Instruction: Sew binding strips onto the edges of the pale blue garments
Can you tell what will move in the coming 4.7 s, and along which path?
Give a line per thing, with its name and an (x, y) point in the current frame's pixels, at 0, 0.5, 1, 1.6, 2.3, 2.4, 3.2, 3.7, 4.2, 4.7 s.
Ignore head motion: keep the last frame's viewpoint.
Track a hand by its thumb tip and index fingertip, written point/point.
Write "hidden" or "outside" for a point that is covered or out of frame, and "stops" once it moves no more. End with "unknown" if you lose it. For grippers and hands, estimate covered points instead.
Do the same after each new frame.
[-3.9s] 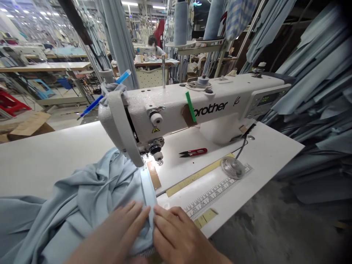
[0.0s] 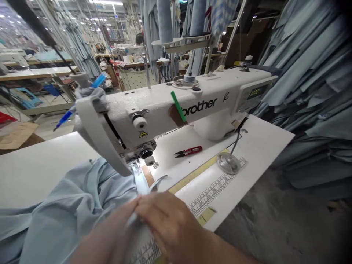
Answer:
pale blue garment: (77, 205) (90, 199) (83, 206) (77, 205) (72, 194) (69, 198) (53, 220) (68, 201) (75, 191) (71, 198)
right hand: (153, 210)/(140, 212) (128, 222)/(116, 201) (156, 212)/(145, 201) (153, 223)/(146, 217) (146, 195)/(145, 200) (146, 195)/(142, 195) (142, 211)/(146, 220) (144, 209)/(142, 208) (144, 197)/(142, 201) (146, 208)/(142, 206)

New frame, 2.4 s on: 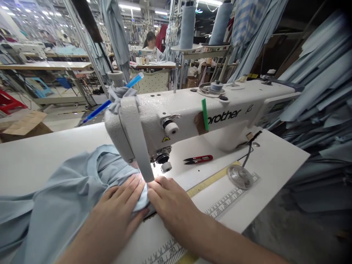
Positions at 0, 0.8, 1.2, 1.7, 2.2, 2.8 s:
pale blue garment: (77, 194) (59, 216) (77, 197) (83, 188) (80, 195) (79, 189)
left hand: (146, 206)/(146, 184) (138, 189)/(136, 177) (139, 187)/(137, 174) (137, 178)/(137, 176) unknown
right hand: (153, 200)/(149, 200) (149, 217)/(152, 227) (152, 216)/(148, 214) (152, 202)/(148, 206) (154, 215)/(149, 211) (155, 199)/(149, 205)

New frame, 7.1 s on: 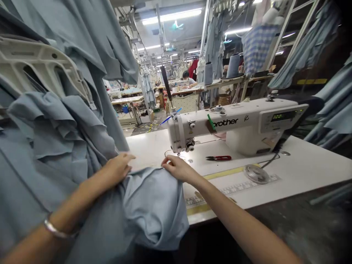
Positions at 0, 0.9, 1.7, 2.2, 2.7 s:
pale blue garment: (140, 209) (125, 212) (117, 217) (131, 211) (162, 186)
left hand: (139, 160)/(136, 161) (123, 168)/(122, 174) unknown
right hand: (161, 167)/(161, 169) (168, 177)/(168, 179) (141, 223)/(137, 233) (162, 222)/(154, 231) (188, 194)/(179, 188)

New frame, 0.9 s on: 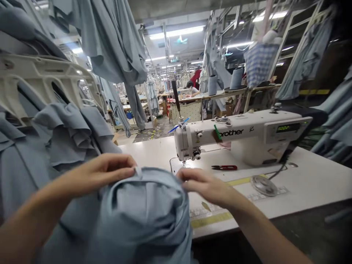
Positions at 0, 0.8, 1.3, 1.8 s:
pale blue garment: (140, 216) (130, 222) (144, 217) (169, 193)
right hand: (181, 184)/(180, 186) (154, 229)/(150, 239) (174, 230)/(168, 238) (195, 202)/(187, 196)

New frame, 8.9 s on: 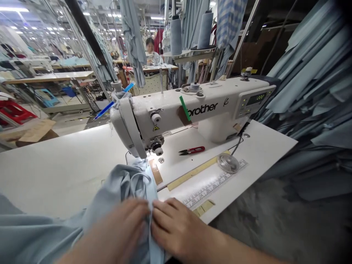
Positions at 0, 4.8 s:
pale blue garment: (105, 209) (103, 188)
left hand: (136, 236)/(146, 213) (142, 232)/(152, 205)
right hand: (155, 227)/(155, 227) (160, 212)/(155, 216)

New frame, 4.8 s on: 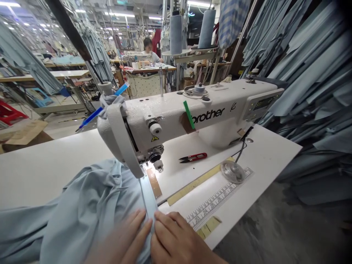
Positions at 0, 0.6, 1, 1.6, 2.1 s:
pale blue garment: (91, 209) (86, 191) (85, 206) (85, 199) (79, 205)
left hand: (137, 261)/(149, 227) (123, 206)/(135, 195) (126, 233)/(140, 212) (143, 234)/(148, 201) (137, 205)/(143, 184)
right hand: (158, 239)/(152, 241) (151, 201)/(147, 201) (151, 233)/(150, 233) (149, 218)/(144, 215) (145, 208)/(140, 197)

